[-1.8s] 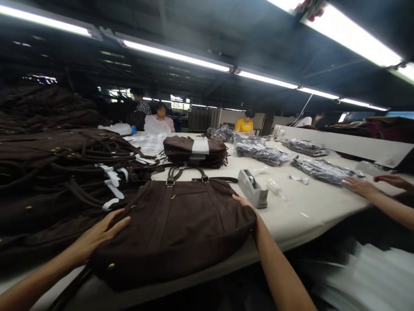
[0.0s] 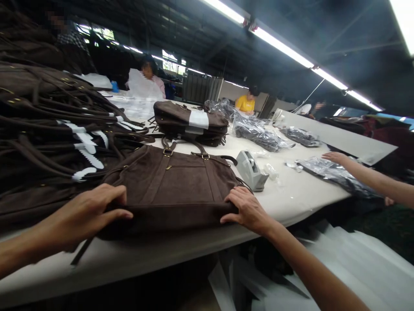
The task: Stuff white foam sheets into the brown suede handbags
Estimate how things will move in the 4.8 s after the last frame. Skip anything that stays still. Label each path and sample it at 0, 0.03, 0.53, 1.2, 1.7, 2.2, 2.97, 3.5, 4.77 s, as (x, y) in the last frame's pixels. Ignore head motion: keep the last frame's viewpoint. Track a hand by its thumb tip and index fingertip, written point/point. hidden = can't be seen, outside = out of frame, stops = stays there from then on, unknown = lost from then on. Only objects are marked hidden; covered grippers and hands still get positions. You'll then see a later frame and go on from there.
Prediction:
brown suede handbag: (176, 190) (176, 190) (174, 184) (176, 176) (179, 177) (183, 180) (178, 181) (175, 183) (174, 186)
left hand: (129, 208)/(119, 208) (128, 204)/(118, 204) (153, 191)/(144, 184) (148, 196)/(164, 196) (131, 210)/(160, 201) (122, 196)/(151, 183) (116, 211)/(147, 198) (120, 220)/(145, 207) unknown
right hand: (220, 220)/(225, 204) (219, 216)/(226, 203) (212, 198)/(213, 193) (220, 190)/(208, 185) (234, 201)/(221, 188) (223, 204)/(216, 186) (162, 220)/(146, 217) (232, 203)/(220, 199) (210, 208)/(219, 208)

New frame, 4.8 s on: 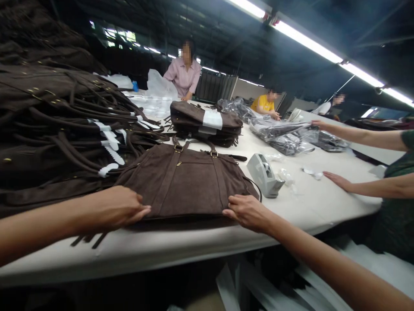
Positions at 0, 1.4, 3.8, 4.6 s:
brown suede handbag: (188, 186) (182, 187) (209, 193) (211, 196)
right hand: (222, 212)/(230, 212) (209, 189)/(216, 180) (250, 198)/(248, 199) (236, 207)/(229, 198)

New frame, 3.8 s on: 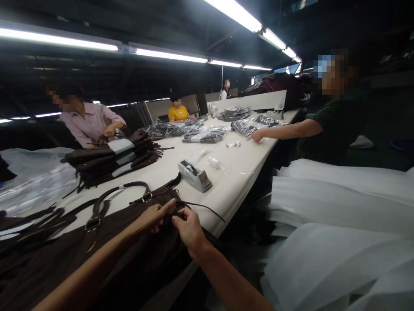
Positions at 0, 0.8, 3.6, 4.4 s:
brown suede handbag: (113, 255) (122, 253) (92, 279) (97, 270)
left hand: (175, 200)/(166, 215) (161, 208)/(161, 206) (158, 223)/(164, 209) (147, 226)/(157, 211)
right hand: (169, 216)/(171, 217) (169, 232)/(158, 230) (162, 205)/(160, 203) (170, 214)/(169, 212)

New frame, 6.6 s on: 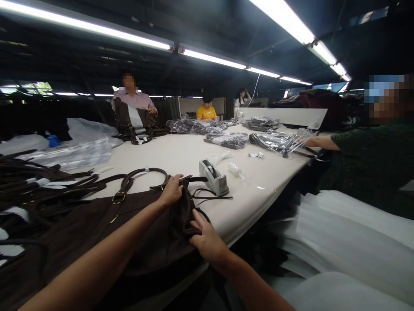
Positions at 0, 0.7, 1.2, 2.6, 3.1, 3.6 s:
brown suede handbag: (120, 246) (130, 245) (134, 246) (133, 240) (119, 242) (104, 239)
left hand: (186, 187)/(188, 184) (191, 193)/(186, 191) (196, 195)/(192, 194) (188, 182)/(187, 176) outside/(109, 259) (69, 279)/(101, 254)

